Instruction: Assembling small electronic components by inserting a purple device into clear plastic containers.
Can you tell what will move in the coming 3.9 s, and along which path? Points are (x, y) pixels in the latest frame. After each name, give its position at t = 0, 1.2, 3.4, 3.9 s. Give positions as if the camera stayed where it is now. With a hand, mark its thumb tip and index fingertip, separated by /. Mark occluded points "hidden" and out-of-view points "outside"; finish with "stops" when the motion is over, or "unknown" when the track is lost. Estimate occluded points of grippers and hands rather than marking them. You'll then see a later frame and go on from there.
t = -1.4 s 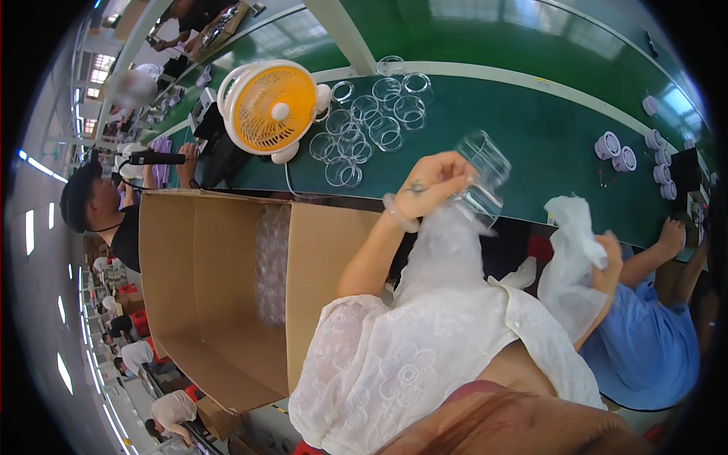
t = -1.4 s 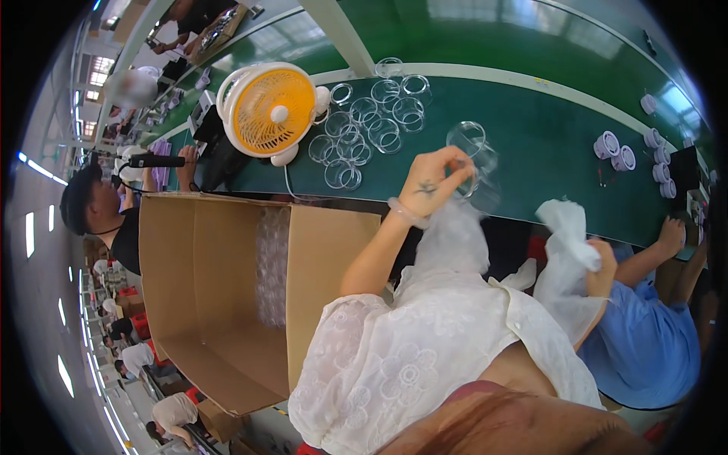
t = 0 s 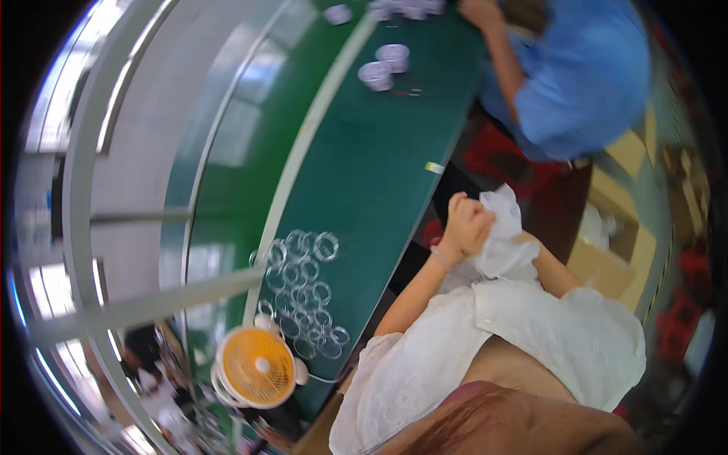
white plastic wrapping: (500, 237) (574, 227) hidden hidden
clear plastic container: (325, 246) (325, 246) (325, 246) (345, 227)
left hand: (486, 225)/(488, 218) (394, 263)/(395, 255) (376, 269)/(346, 260) (365, 229)/(332, 215)
right hand: (552, 160)/(562, 156) (544, 214)/(548, 208) (396, 119)/(378, 105) (380, 83)/(354, 66)

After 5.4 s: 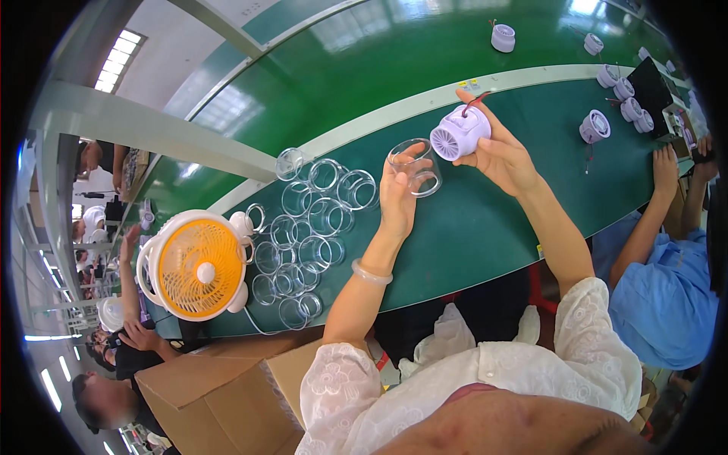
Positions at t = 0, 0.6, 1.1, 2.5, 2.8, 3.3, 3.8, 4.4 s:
clear plastic container: (415, 167) (415, 165) (415, 163) (439, 191) (459, 196) (456, 199) (455, 127) (375, 79)
clear plastic container: (357, 189) (357, 189) (357, 189) (357, 189) (357, 189) (357, 189) (357, 189) (415, 173)
purple device with wires: (460, 133) (466, 126) (464, 129) (448, 187) (464, 195) (460, 198) (459, 130) (379, 77)
left hand: (408, 173)/(409, 156) (423, 172)/(420, 154) (437, 177)/(407, 144) (471, 206)/(441, 162) (481, 217)/(447, 170) (481, 213)/(454, 175) (425, 179)/(406, 168) (440, 190)/(439, 168)
right hand: (486, 128)/(455, 99) (490, 106)/(462, 113) (474, 142)/(464, 121) (494, 166)/(447, 155) (477, 138)/(446, 162) (504, 192)/(445, 145) (487, 105)/(448, 135) (395, 89)/(397, 53)

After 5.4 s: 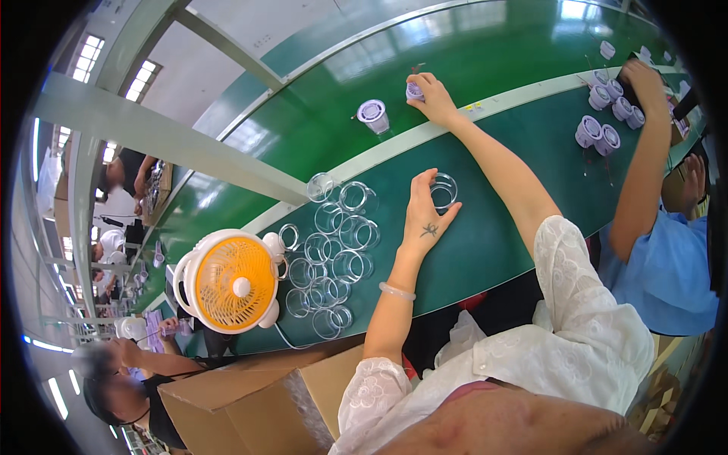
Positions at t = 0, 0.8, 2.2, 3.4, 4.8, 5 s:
clear plastic container: (440, 191) (441, 188) (417, 180) (438, 180) (461, 200) (475, 206)
purple device with wires: (588, 132) (587, 134) (473, 169) (470, 169) (464, 198) (476, 204)
purple device with wires: (416, 90) (553, 101) stops
left hand: (455, 205)/(434, 170) (459, 206)/(432, 172) (434, 187)/(410, 171) (453, 195)/(441, 169) (482, 217)/(450, 184) (493, 230)/(462, 193)
right hand: (410, 101)/(407, 79) (583, 141)/(582, 110) (486, 155)/(467, 157) (474, 179)/(463, 155) (494, 195)/(461, 180) (485, 178)/(466, 190)

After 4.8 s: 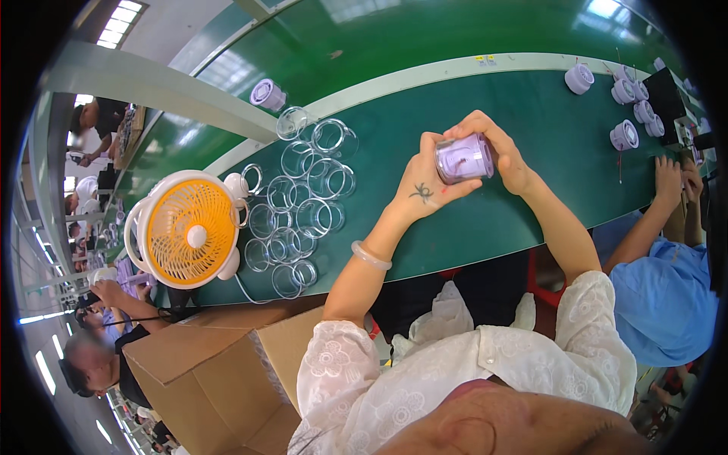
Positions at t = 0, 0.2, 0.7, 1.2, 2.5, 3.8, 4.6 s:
clear plastic container: (461, 160) (476, 170) (472, 176) (464, 122) (431, 37) stops
clear plastic container: (332, 136) (332, 136) (332, 136) (332, 136) (447, 142) (397, 138) (414, 127)
purple device with wires: (466, 159) (479, 169) (475, 176) (472, 122) (431, 36) stops
purple device with wires: (624, 135) (624, 135) (624, 135) (624, 135) (621, 133) (474, 126) (477, 107)
left hand: (478, 183)/(446, 138) (487, 199)/(458, 151) (488, 211)/(463, 158) (449, 153)/(411, 116) (457, 178)/(480, 168) (402, 126)/(376, 107) (429, 137)/(393, 113)
right hand: (500, 161)/(460, 136) (491, 139)/(463, 149) (505, 197)/(453, 149) (477, 143)/(472, 102) (622, 103)/(637, 96) (502, 109)/(459, 90) (495, 97)/(462, 129)

